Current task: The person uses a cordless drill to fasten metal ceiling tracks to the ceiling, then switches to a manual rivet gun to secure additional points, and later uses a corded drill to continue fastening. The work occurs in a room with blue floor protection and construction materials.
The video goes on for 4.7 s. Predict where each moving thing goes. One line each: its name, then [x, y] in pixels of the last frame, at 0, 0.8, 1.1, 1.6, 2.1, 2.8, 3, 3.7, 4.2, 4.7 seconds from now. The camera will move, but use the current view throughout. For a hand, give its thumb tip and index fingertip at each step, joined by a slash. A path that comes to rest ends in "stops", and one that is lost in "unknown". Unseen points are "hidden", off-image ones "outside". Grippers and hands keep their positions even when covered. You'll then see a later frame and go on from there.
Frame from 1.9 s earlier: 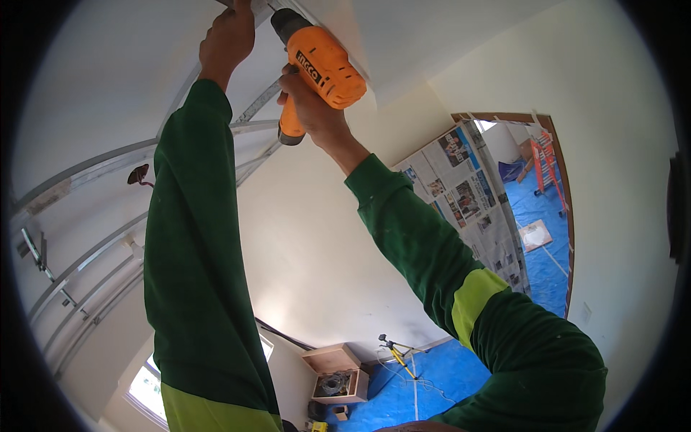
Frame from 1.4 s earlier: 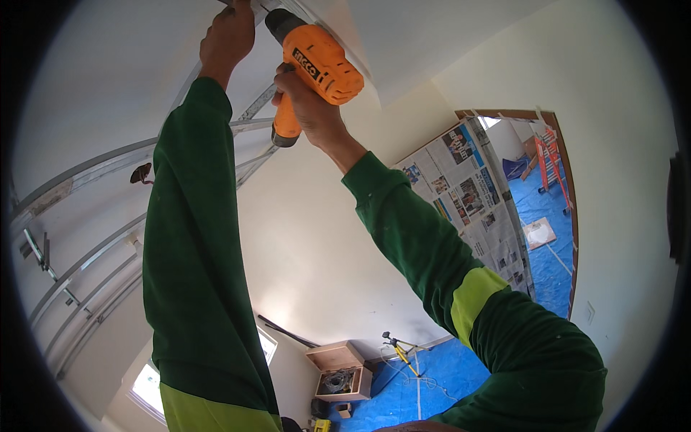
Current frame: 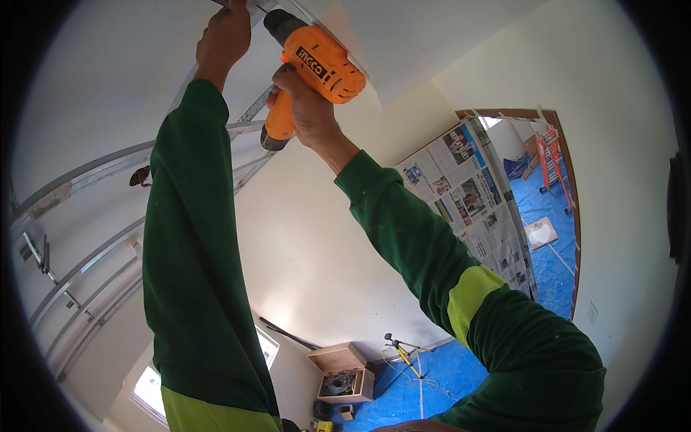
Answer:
orange cordless drill: [309, 67] [303, 71] [299, 72] [311, 67] [306, 67] [312, 68] [308, 75] [301, 83] [305, 72] [293, 83]
left hand: [228, 20]/[228, 12] [232, 23]/[229, 11] [229, 28]/[231, 19] [230, 23]/[230, 11] [230, 25]/[230, 11] [227, 9]/[224, 12] [231, 11]/[225, 14] [236, 12]/[233, 9] [238, 10]/[233, 5] [248, 0]/outside
right hand: [279, 76]/[280, 78] [270, 78]/[271, 77] [265, 79]/[265, 78] [283, 79]/[284, 79] [291, 84]/[297, 61] [293, 90]/[300, 70] [298, 85]/[303, 63] [267, 83]/[269, 81] [269, 75]/[272, 72] [297, 93]/[309, 77]

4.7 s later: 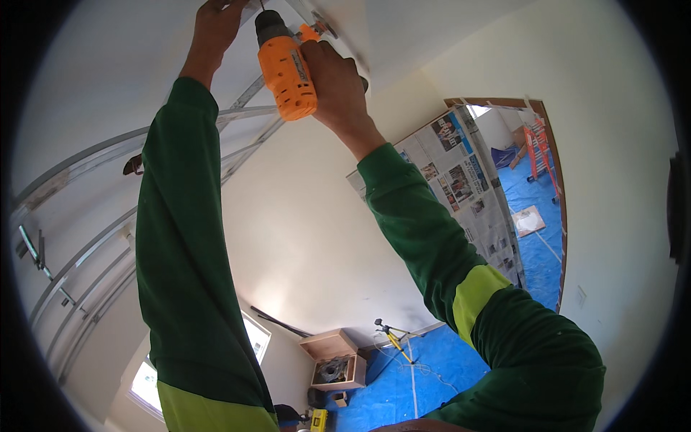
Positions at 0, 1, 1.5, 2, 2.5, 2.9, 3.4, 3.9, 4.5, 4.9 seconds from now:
orange cordless drill: [289, 69] [307, 66] [307, 61] [306, 62] [304, 64] [297, 57] [282, 53] [306, 49] [307, 52] [314, 56]
left hand: outside [232, 3]/[226, 1] outside outside [221, 0]/[216, 1] [225, 3]/[217, 1] [236, 2]/outside outside outside outside
right hand: [293, 79]/[305, 63] [273, 82]/[275, 72] [274, 71]/[278, 70] [272, 70]/[276, 70] [271, 69]/[273, 68] [263, 67]/[264, 65] [267, 70]/[279, 60] [275, 57]/[281, 49] [277, 65]/[279, 62] [282, 66]/[284, 67]

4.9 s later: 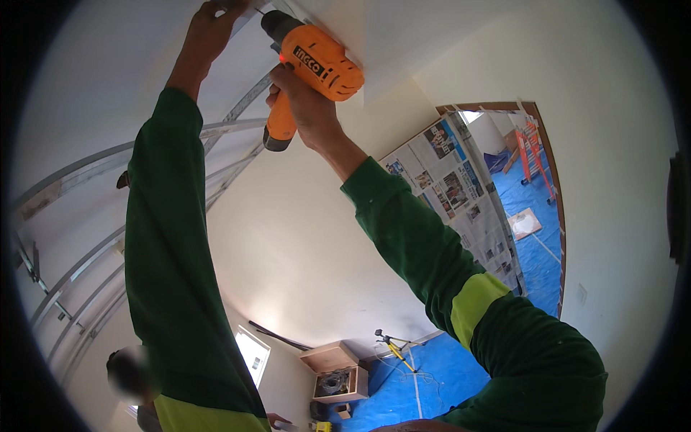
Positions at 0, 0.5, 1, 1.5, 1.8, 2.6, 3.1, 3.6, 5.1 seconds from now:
orange cordless drill: [308, 65] [305, 68] [312, 79] [307, 74] [296, 63] [298, 63] [295, 62] [294, 61] [292, 57]
left hand: [243, 2]/[228, 4] [237, 2]/[222, 0] [216, 17]/[208, 7] unknown
right hand: [275, 75]/[277, 76] [270, 80]/[272, 82] [278, 89]/[278, 88] [275, 80]/[276, 81] [265, 70]/[264, 73] stops

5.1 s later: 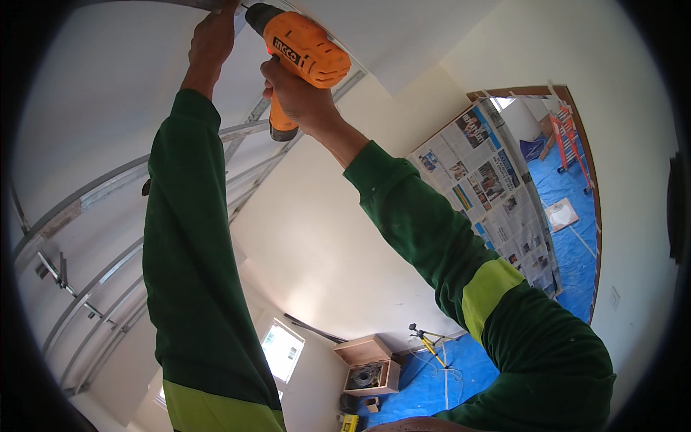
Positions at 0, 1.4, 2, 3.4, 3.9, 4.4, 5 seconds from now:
orange cordless drill: [296, 55] [294, 56] [296, 55] [306, 60] [323, 70] [303, 60] [301, 60]
right hand: [269, 69]/[270, 73] [267, 71]/[269, 70] [268, 72]/[269, 73] [271, 64]/[275, 59] [288, 78]/[290, 75] [272, 71]/[271, 67] [270, 69]/[269, 66]

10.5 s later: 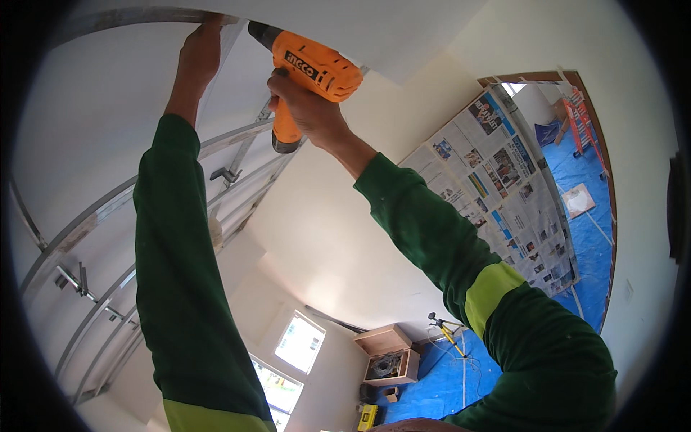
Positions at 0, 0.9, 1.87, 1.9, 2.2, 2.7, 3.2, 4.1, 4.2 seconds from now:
orange cordless drill: [304, 71] [298, 70] [295, 68] [294, 69] [291, 61] [277, 50] [282, 56] [287, 61] [285, 63]
right hand: [274, 83]/[274, 86] [265, 80]/[266, 80] [264, 82]/[266, 82] [264, 82]/[266, 83] [257, 72]/[261, 66] [245, 67]/[250, 58] [249, 61]/[253, 58] stops

